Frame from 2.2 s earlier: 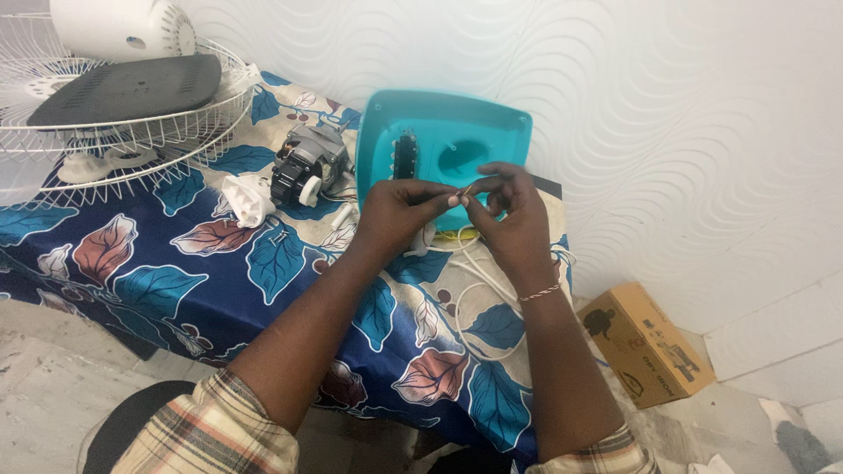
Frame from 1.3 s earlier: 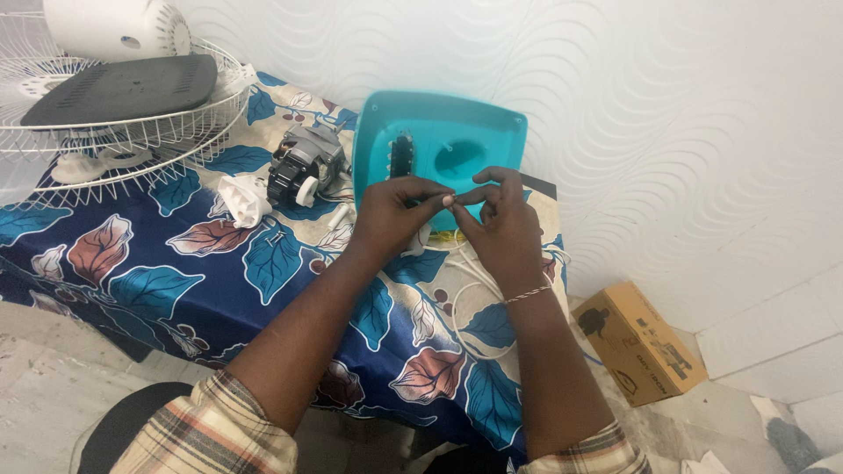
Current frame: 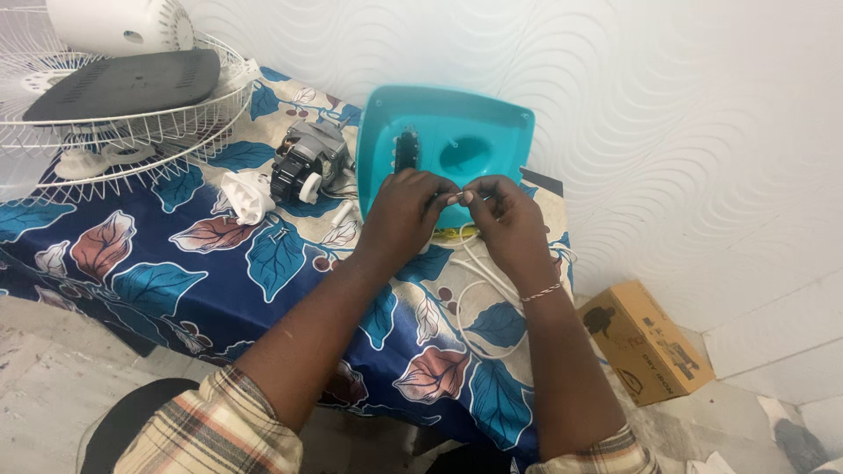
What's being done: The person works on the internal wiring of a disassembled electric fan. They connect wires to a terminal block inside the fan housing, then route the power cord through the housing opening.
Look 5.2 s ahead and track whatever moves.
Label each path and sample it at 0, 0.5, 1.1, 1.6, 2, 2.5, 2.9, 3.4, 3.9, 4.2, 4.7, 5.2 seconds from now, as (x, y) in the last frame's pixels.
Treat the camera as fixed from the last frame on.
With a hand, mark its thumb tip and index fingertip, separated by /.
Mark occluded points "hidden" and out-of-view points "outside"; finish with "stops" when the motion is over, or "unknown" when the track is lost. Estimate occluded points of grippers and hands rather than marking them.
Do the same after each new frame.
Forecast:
right hand: (466, 196)/(469, 193) (463, 205)/(467, 196) (469, 199)/(471, 197) (482, 195)/(470, 201) (472, 196)/(467, 201) (475, 192)/(467, 197) (467, 205)/(471, 199) (469, 202)/(473, 202) (472, 200)/(472, 201) (472, 199)/(471, 198) (468, 204)/(478, 198) (475, 192)/(471, 212)

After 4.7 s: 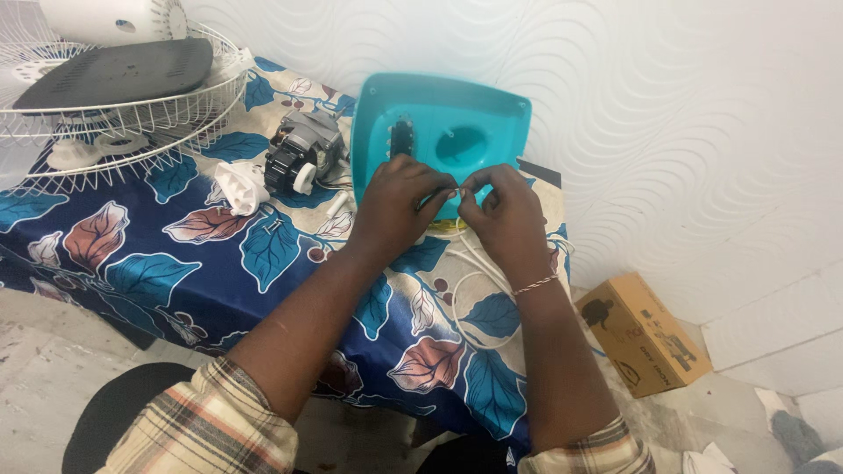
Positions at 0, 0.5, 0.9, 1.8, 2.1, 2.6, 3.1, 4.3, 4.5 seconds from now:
right hand: (463, 197)/(473, 191) (470, 184)/(466, 204) (464, 189)/(464, 198) (465, 194)/(463, 196) (463, 196)/(472, 191) (468, 192)/(462, 194) (477, 188)/(466, 205) stops

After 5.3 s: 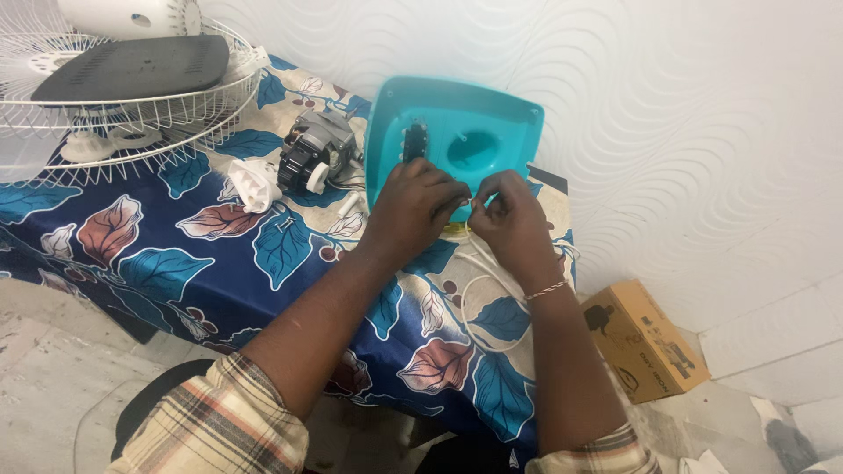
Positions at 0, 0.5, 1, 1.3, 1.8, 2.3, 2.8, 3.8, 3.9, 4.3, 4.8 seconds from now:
thin yellow wire: (468, 222) (471, 226) (469, 224) (470, 227) (500, 220) (506, 220) (510, 203) (553, 180) (559, 181) (542, 201) (520, 214)
left hand: (459, 206)/(465, 195) (454, 196)/(456, 190) (454, 199)/(459, 190) (456, 197)/(457, 187) (452, 191)/(454, 180) (448, 194)/(452, 169) (432, 167)/(432, 154) (458, 194)/(444, 168) (457, 197)/(445, 169) (443, 202)/(447, 177) (448, 195)/(447, 186)
right hand: (473, 207)/(482, 198) (469, 192)/(464, 199) (471, 195)/(464, 201) (466, 194)/(469, 193) (516, 190)/(515, 181) (535, 202)/(533, 199) (520, 202)/(523, 202) (607, 169)/(598, 178) (621, 172)/(609, 180) (602, 184)/(613, 179) (560, 190)/(576, 173)

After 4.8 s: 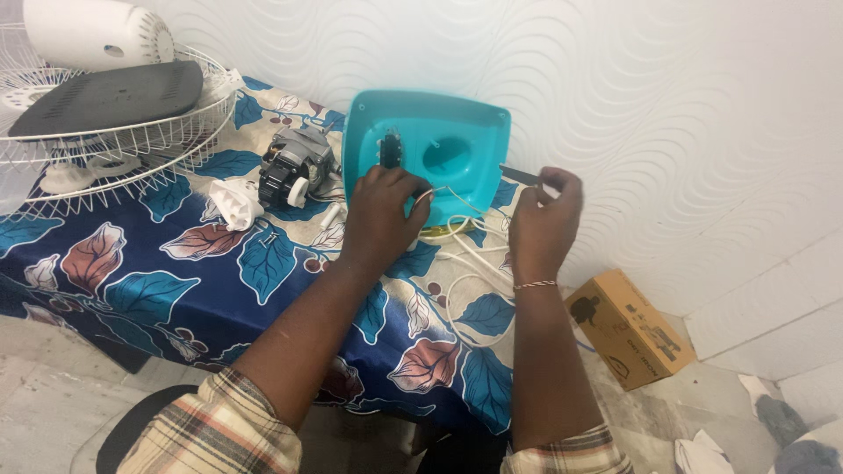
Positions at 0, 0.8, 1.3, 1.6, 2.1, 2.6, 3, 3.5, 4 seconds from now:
thin yellow wire: (498, 213) (456, 205) (462, 193) (462, 187) (467, 188) (466, 187) (449, 192) (450, 190) (466, 185)
right hand: (534, 188)/(548, 171) (451, 202)/(454, 199) (465, 197)/(468, 195) (464, 193)/(468, 190) (481, 189)/(471, 182) (475, 186)/(469, 180) (445, 194)/(446, 190) (450, 190)/(454, 185) (464, 191)/(468, 177)

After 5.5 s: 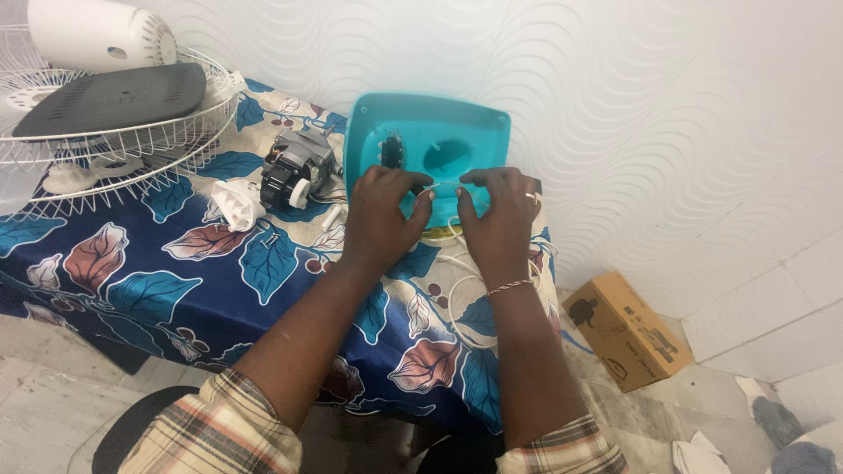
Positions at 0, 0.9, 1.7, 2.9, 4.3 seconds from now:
thin yellow wire: (461, 188) (460, 210) (461, 198) (458, 192) (509, 177)
left hand: (429, 197)/(428, 184) (411, 175)/(411, 173) (416, 179)/(418, 177) (428, 199)/(430, 191) (425, 199)/(416, 195)
right hand: (461, 192)/(466, 183) (444, 217)/(453, 212) (467, 189)/(459, 198) (456, 192)/(456, 174) (527, 190)/(519, 171)

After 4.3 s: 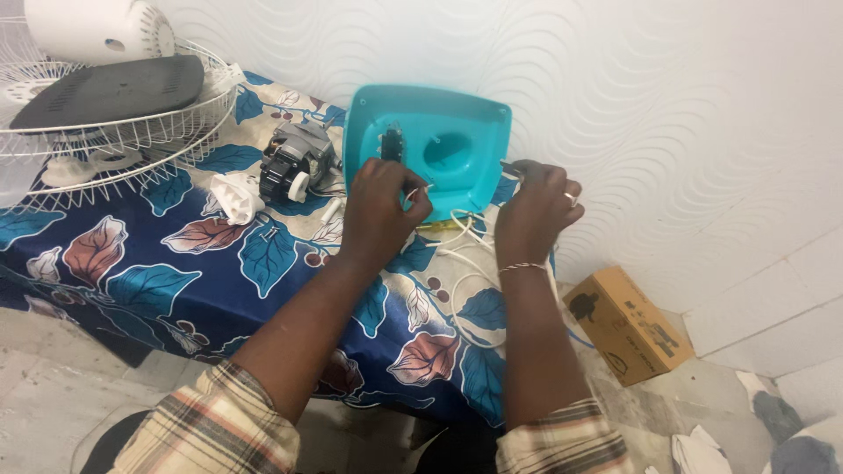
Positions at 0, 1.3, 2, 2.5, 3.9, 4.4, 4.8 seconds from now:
thin yellow wire: (506, 171) (416, 165) (536, 192) (473, 177) (493, 185) (483, 173) (475, 168)
left hand: (422, 193)/(413, 190) (322, 130)/(325, 138) (371, 167)/(365, 148) (417, 166)/(421, 154) (424, 98)/(428, 83) (415, 86)/(413, 72) (413, 77)/(407, 71)
right hand: (523, 184)/(515, 165) (493, 201)/(492, 192) (557, 177)/(553, 165) (495, 187)/(487, 173) (511, 189)/(516, 186) (486, 178)/(492, 183) (478, 174)/(480, 180)

